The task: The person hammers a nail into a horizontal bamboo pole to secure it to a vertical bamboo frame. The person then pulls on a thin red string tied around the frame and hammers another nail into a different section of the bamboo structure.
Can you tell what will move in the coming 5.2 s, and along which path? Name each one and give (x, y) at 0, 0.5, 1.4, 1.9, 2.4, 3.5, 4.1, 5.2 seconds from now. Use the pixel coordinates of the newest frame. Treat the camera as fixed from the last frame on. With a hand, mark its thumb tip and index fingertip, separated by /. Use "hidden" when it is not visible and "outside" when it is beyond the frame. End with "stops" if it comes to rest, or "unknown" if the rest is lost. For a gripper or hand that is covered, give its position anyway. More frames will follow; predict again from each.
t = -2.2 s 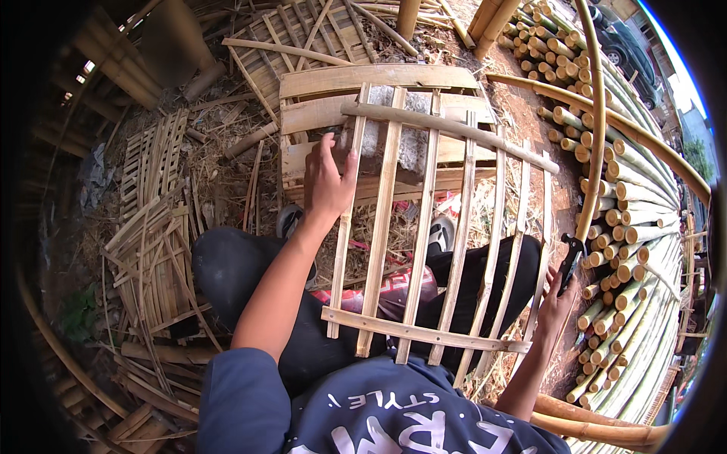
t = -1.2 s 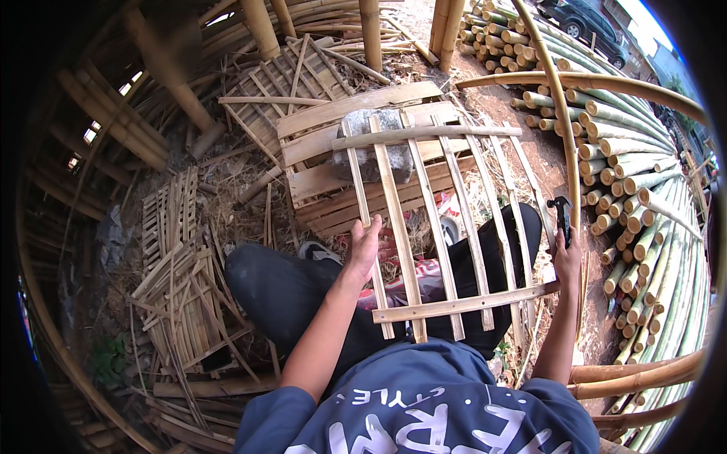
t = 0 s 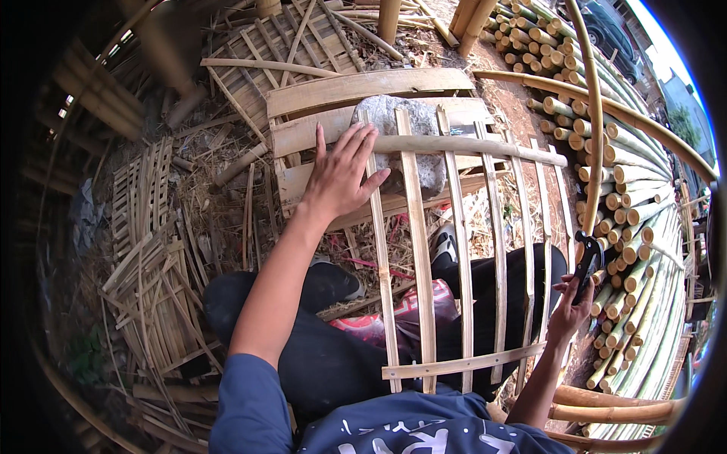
black claw hammer: (586, 263) (553, 238) (369, 146) (363, 144) (385, 147) (405, 147) (380, 144) (359, 154)
left hand: (388, 170)/(372, 129) (373, 166)/(365, 132) (361, 171)/(343, 136) (361, 174)/(345, 138) (363, 175)/(350, 139) (357, 138)/(351, 140) (356, 146)/(342, 117) (360, 175)/(327, 126)
right hand: (576, 278)/(573, 274) (548, 255)/(546, 249) (380, 167)/(377, 137) (378, 166)/(380, 136) (387, 168)/(389, 138) (406, 168)/(411, 147) (383, 165)/(386, 139) (372, 178)/(371, 151)

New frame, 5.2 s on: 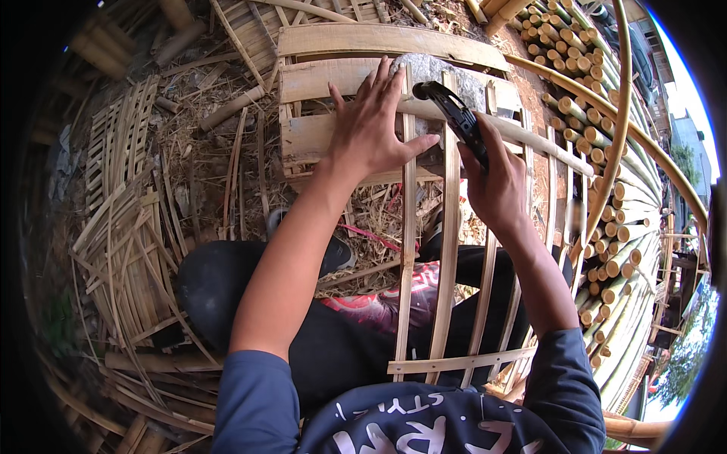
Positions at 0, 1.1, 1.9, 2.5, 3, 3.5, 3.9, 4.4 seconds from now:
slatted bamboo frame: (483, 241) (485, 242) (484, 242) (483, 239) (483, 239) (487, 243) (487, 243) (489, 263)
black claw hammer: (461, 120) (496, 121) (517, 132) (524, 129) (520, 126) (551, 134) (622, 166) hidden
small metal nail: hidden hidden (466, 100) (470, 96) (469, 92) (504, 86) (513, 258) hidden
left hand: (440, 147)/(402, 66) (434, 132)/(395, 68) (468, 101)/(458, 99) (468, 96)/(459, 91) (465, 95)/(460, 90) (500, 90)/(495, 87) (515, 250)/(508, 244) (514, 406)/(508, 404)
right hand: (470, 159)/(483, 122) (482, 151)/(495, 128) (515, 154)/(520, 133) (523, 152)/(526, 131) (520, 148)/(522, 130) (549, 155)/(549, 136) (621, 189)/(610, 170) (682, 371)/(678, 359)

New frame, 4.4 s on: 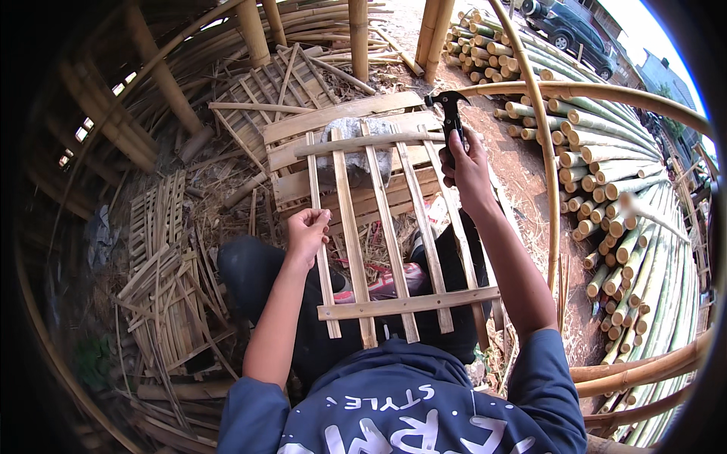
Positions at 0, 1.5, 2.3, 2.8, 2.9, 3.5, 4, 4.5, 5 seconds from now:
slatted bamboo frame: (398, 221) (386, 214) (384, 218) (386, 225) (390, 227) (384, 219) (395, 230) (388, 225) (400, 194)
black claw hammer: (452, 120) (364, 92) (360, 98) (356, 114) (356, 118) (357, 119) (478, 186) (512, 222) (537, 199)
small metal nail: hidden (326, 116) (328, 116) (326, 127) (325, 130) (312, 156) (300, 183) (320, 193) (310, 174)
left hand: (326, 212)/(328, 216) (325, 118)/(325, 116) (327, 118)/(326, 116) (325, 128)/(325, 127) (323, 133)/(322, 131) (302, 121)/(302, 119) (298, 179)/(297, 179) (315, 188)/(313, 189) (307, 170)/(305, 170)
right hand: (450, 133)/(445, 136) (367, 101)/(370, 91) (365, 106)/(367, 97) (359, 120)/(361, 110) (357, 124)/(359, 114) (357, 125)/(363, 116) (460, 193)/(462, 200) (495, 228)/(487, 230) (529, 205)/(512, 208)

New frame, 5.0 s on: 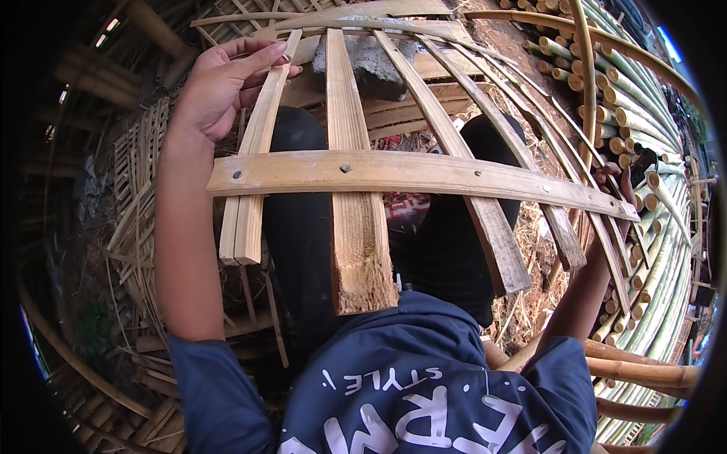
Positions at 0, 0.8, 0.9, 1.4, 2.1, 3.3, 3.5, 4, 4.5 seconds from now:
slatted bamboo frame: (426, 108) (408, 99) (403, 107) (406, 133) (398, 87) (379, 96) (378, 96) (376, 96) (395, 126)
black claw hammer: (638, 168) (637, 169) (628, 174) (593, 166) (587, 158) (573, 152) stops
small metal nail: (285, 57) (274, 62) (278, 75) (297, 73) (327, 5) (314, 11) stops
left hand: (277, 50)/(277, 52) (267, 53)/(266, 55) (270, 63)/(270, 66) (292, 66)/(286, 68) (324, 6)/(324, 3) (312, 13)/(310, 12) stops
right hand: (626, 171)/(605, 167) (622, 176)/(600, 167) (613, 183)/(589, 175) (575, 184)/(560, 174) (566, 173)/(555, 165) (549, 170)/(544, 161) stops

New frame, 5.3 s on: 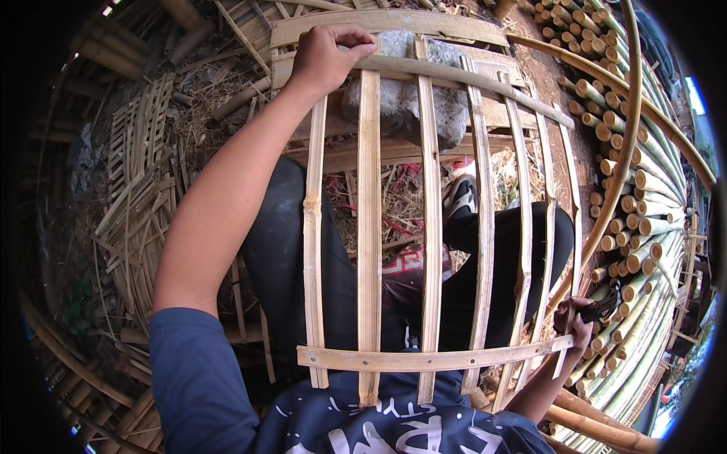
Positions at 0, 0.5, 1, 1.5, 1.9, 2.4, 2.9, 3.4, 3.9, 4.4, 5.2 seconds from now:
slatted bamboo frame: (441, 212) (439, 214) (440, 213) (447, 212) (451, 202) (429, 187) (437, 181) (436, 175) (431, 175) stops
black claw hammer: (603, 304) (602, 304) (603, 302) (647, 233) (513, 46) (409, 5) outside (394, 8) (388, 16) (395, 17) (427, 4)
small metal nail: (376, 44) (375, 47) (372, 43) (370, 34) (366, 20) (348, 18) (360, 22) (355, 24) (353, 30) (362, 29) (364, 30)
left hand: (372, 49)/(368, 44) (371, 51)/(367, 47) (370, 53)/(365, 38) (368, 42)/(361, 28) (367, 29)/(360, 16) (351, 27)/(343, 16) (362, 30)/(352, 17) (361, 26)/(341, 13) (358, 31)/(337, 20) (363, 33)/(343, 24) (362, 35)/(345, 28)
right hand: (575, 320)/(573, 299) (574, 320)/(572, 299) (583, 317)/(576, 289) (632, 250)/(634, 232) (541, 100)/(537, 64) (409, 41)/(421, 11) (413, 11)/(413, 12) (415, 25)/(420, 4) (414, 32)/(417, 10) (415, 38)/(420, 8) (415, 43)/(423, 12)

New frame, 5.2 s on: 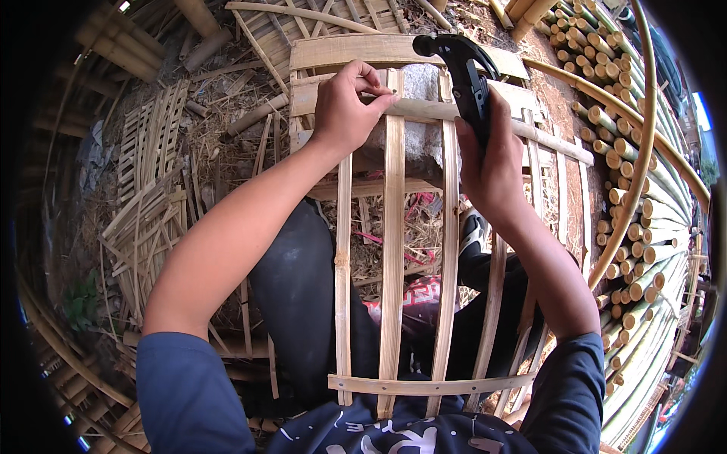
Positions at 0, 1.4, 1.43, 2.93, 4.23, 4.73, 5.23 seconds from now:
slatted bamboo frame: (451, 250) (446, 251) (448, 257) (446, 249) (440, 247) (439, 245) (435, 244)
black claw hammer: (467, 82) (433, 108) (445, 108) (442, 91) (423, 105) (431, 109) (421, 114)
small metal nail: (394, 93) (388, 101) (392, 109) (387, 102) (381, 107) (385, 108) (380, 113)
left hand: (392, 99)/(374, 90) (389, 111)/(373, 105) (389, 112)/(374, 107) (385, 110)/(380, 107) (384, 113)/(373, 113) (384, 116)/(376, 114) (376, 119)/(369, 119)
right hand: (451, 128)/(462, 91) (448, 143)/(458, 116) (451, 140)/(462, 113) (443, 123)/(454, 97) (428, 134)/(437, 110) (430, 143)/(440, 118) (424, 144)/(433, 123)

